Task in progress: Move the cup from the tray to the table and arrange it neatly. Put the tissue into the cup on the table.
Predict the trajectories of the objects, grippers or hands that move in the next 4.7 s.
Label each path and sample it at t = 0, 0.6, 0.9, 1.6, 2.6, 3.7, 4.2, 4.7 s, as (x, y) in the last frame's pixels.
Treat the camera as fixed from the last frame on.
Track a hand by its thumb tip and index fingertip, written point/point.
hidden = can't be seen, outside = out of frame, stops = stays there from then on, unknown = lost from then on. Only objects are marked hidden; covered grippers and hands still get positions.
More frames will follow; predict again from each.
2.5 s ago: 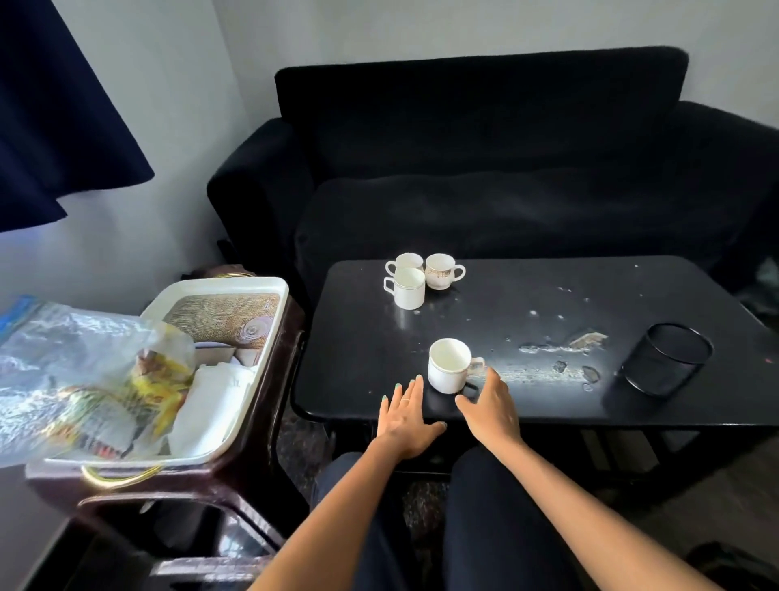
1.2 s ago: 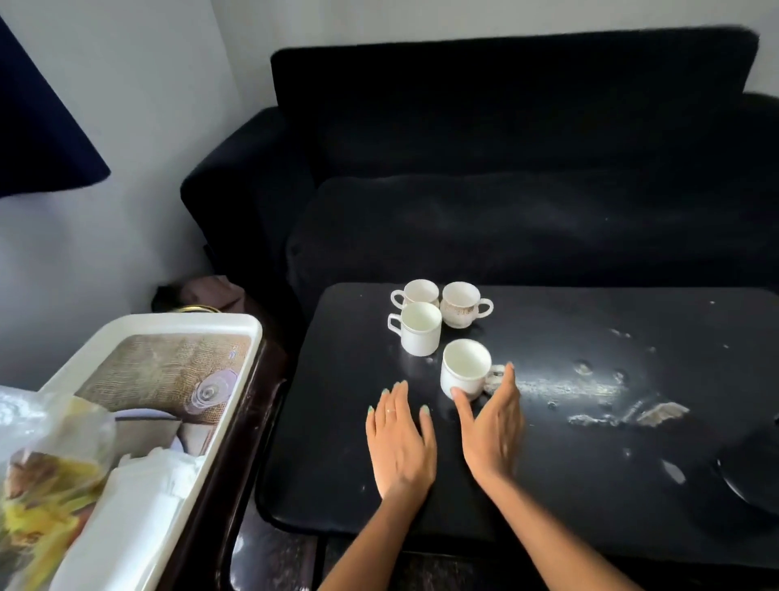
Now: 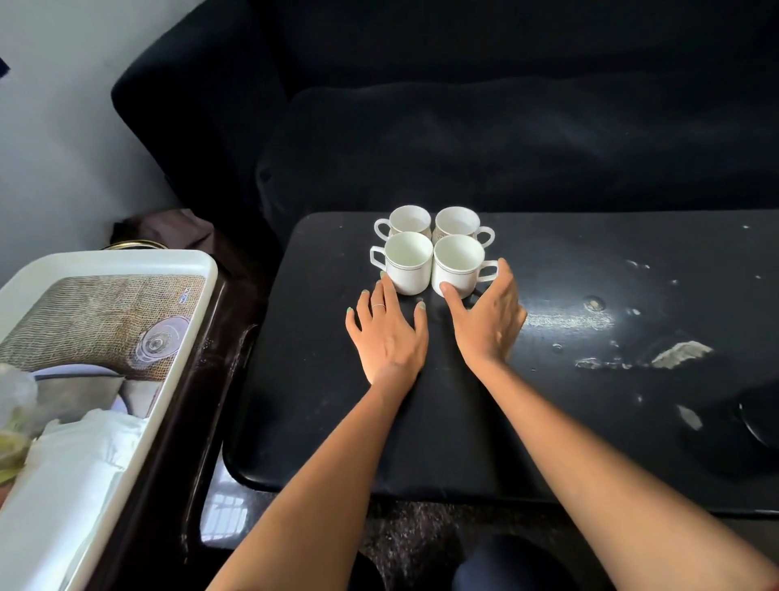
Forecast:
stack of white tissues: (61, 500) (61, 500) (61, 500) (61, 500) (61, 500) (22, 472) (12, 492) (2, 537)
left hand: (415, 302)/(380, 273) (417, 300)/(378, 270) (411, 301)/(372, 275) (424, 431)/(391, 376) (133, 537)/(88, 462) (112, 533)/(50, 451) outside (27, 509)/(57, 478)
right hand: (446, 282)/(505, 261) (445, 283)/(506, 260) (444, 289)/(513, 264) (438, 419)/(465, 380) (75, 493)/(106, 434) (75, 448)/(91, 440) (99, 459)/(114, 426) (33, 543)/(107, 451)

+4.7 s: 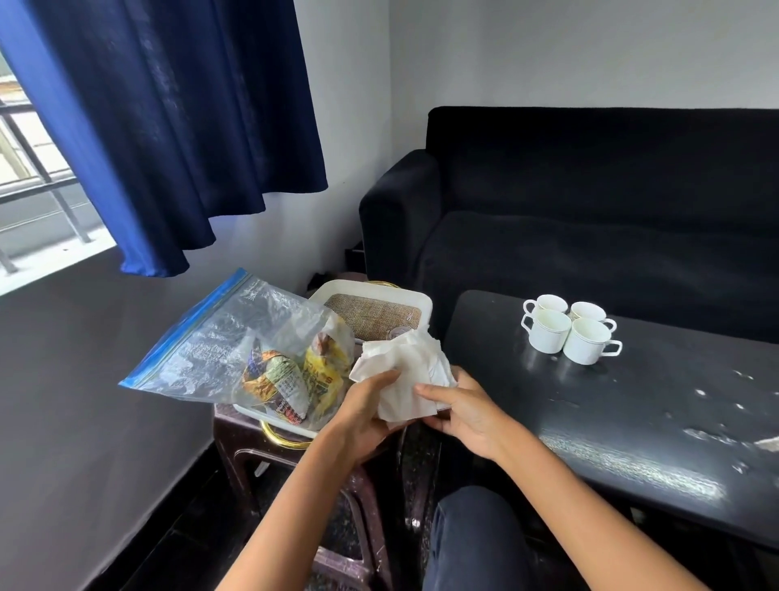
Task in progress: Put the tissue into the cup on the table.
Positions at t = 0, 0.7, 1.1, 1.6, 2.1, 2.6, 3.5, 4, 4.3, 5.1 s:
stack of white tissues: (404, 375) (405, 378) (418, 378) (431, 407) (424, 379) (431, 378) (449, 413) (446, 399) (444, 400) (447, 411)
left hand: (402, 373)/(404, 368) (410, 374)/(413, 371) (412, 375)/(415, 372) (422, 393)/(434, 396) (397, 347)/(430, 355) (405, 359)/(423, 359) (430, 377)/(448, 388) (422, 377)/(440, 376) (418, 386)/(441, 372) (421, 389)/(445, 379)
right hand: (410, 384)/(421, 365) (423, 361)/(428, 361) (439, 349)/(442, 351) (421, 367)/(407, 341) (443, 346)/(440, 364) (453, 355)/(446, 370) (417, 362)/(418, 364) (432, 343)/(429, 349) (430, 348)/(428, 352) (418, 362)/(414, 362)

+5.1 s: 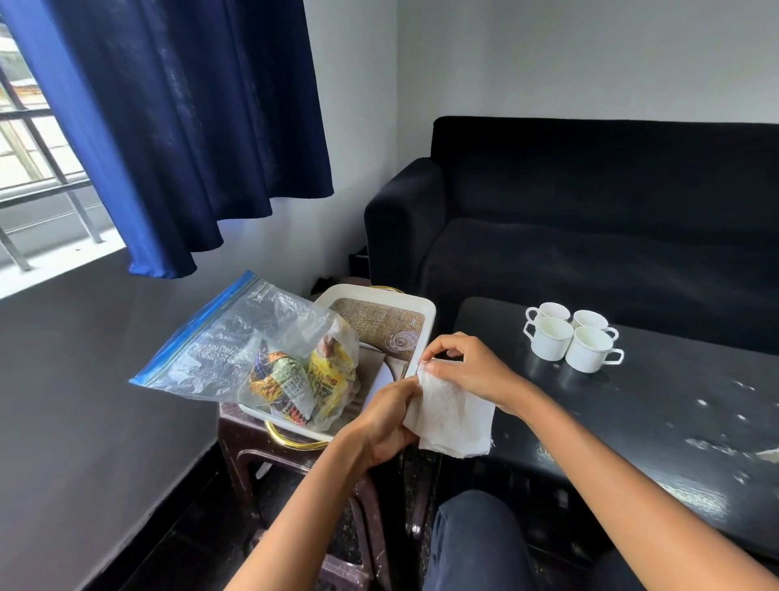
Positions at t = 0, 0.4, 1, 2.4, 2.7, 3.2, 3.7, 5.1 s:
stack of white tissues: (450, 414) (447, 403) (444, 414) (477, 395) (550, 393) outside outside outside
left hand: (425, 393)/(449, 382) (420, 385)/(444, 373) (440, 394)/(448, 384) (456, 385)/(463, 384) (536, 381)/(542, 392) outside outside outside
right hand: (422, 365)/(418, 365) (440, 345)/(435, 349) (425, 354)/(422, 351) (501, 390)/(501, 394) (576, 383)/(579, 394) outside outside outside

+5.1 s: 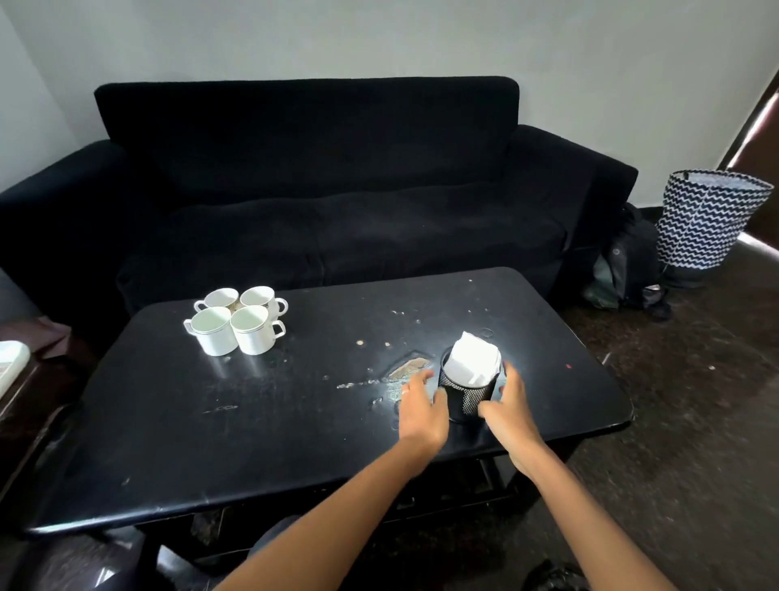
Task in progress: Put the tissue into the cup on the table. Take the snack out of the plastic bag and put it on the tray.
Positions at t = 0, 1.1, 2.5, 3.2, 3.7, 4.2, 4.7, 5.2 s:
stack of white tissues: (472, 364) (425, 368) (318, 284) stops
black mesh holder cup: (470, 384) (420, 379) (317, 292) stops
left hand: (438, 387)/(433, 371) (344, 408)/(333, 378) (321, 362)/(307, 349) (281, 391)/(273, 362) (159, 463)/(148, 428) outside outside outside
right hand: (481, 408)/(498, 361) (402, 414)/(440, 375) (302, 315)/(338, 295) (302, 386)/(321, 357) (170, 454)/(185, 412) outside outside outside

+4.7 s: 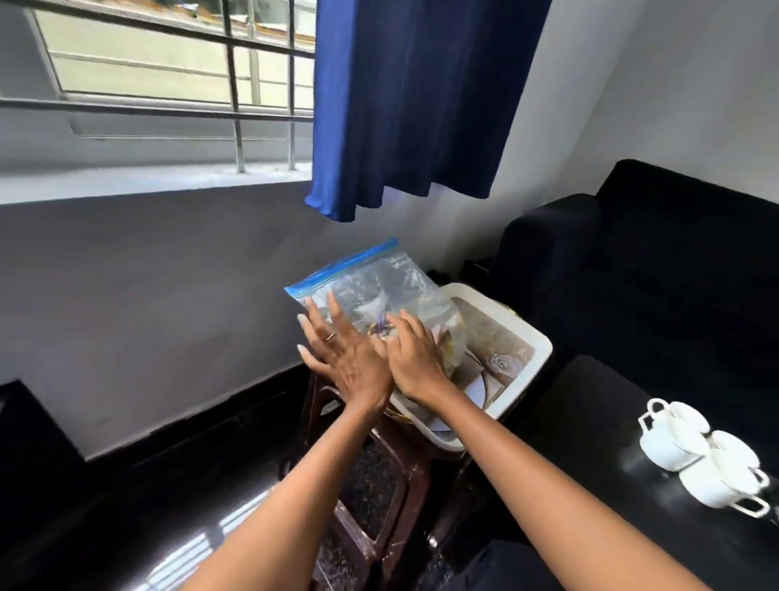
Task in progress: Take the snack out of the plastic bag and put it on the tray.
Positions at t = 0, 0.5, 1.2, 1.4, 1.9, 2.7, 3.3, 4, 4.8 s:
clear zip bag with blue seal: (380, 305) (405, 304) (486, 345) (496, 364) (476, 390) (467, 394) (459, 398) (458, 399) (465, 403)
green and orange snack packet: (398, 349) (402, 344) (473, 337) (486, 349) (483, 357) (492, 380) (496, 384) stops
left hand: (375, 333)/(327, 295) (374, 341)/(370, 314) (462, 394)/(496, 402) (484, 419)/(508, 433) (583, 394)/(576, 384) (601, 434)/(591, 434) (619, 448)/(610, 444) (592, 454)/(587, 455) (603, 448)/(592, 443)
right hand: (387, 333)/(387, 312) (405, 368)/(404, 335) (567, 330)/(546, 339) (573, 362)/(566, 363) (543, 417)/(545, 408) (607, 448)/(601, 430) (616, 460)/(600, 480) (626, 474)/(613, 493) (578, 476)/(581, 477)

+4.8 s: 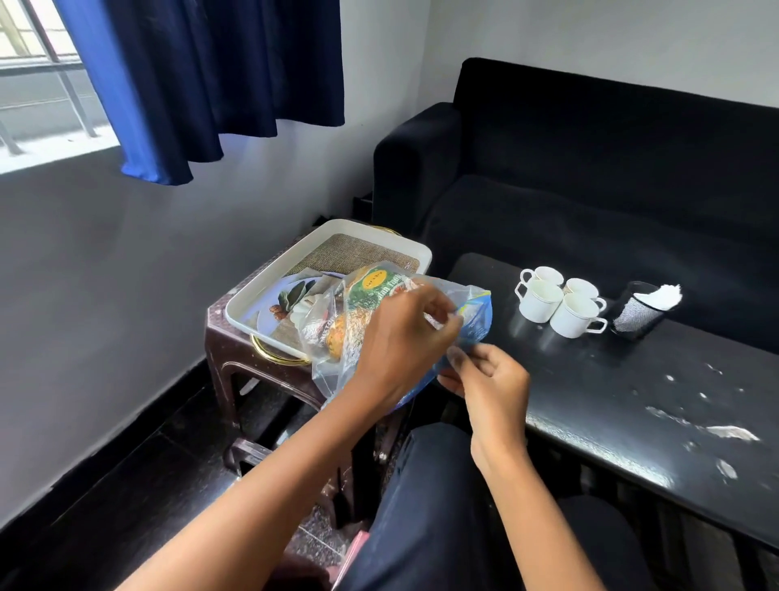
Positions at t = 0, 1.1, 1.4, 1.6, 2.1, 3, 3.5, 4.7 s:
clear zip bag with blue seal: (383, 329) (400, 320) (406, 319) (410, 318) (405, 315) (418, 306) (401, 296) (413, 311)
green and orange snack packet: (371, 294) (376, 289) (380, 288) (377, 284) (378, 287) (383, 281) (381, 273) (573, 283)
left hand: (460, 317)/(453, 316) (435, 328)/(431, 324) (431, 330)/(434, 337) (407, 311)/(410, 316) (433, 335)/(429, 320) (415, 303)/(422, 291) (411, 296)/(416, 282) (417, 309)/(421, 294)
right hand: (451, 348)/(451, 347) (428, 357)/(429, 350) (449, 350)/(458, 340) (463, 357)/(469, 346) (424, 367)/(431, 349) (464, 321)/(463, 293) (401, 275)/(402, 272) (595, 298)/(621, 265)

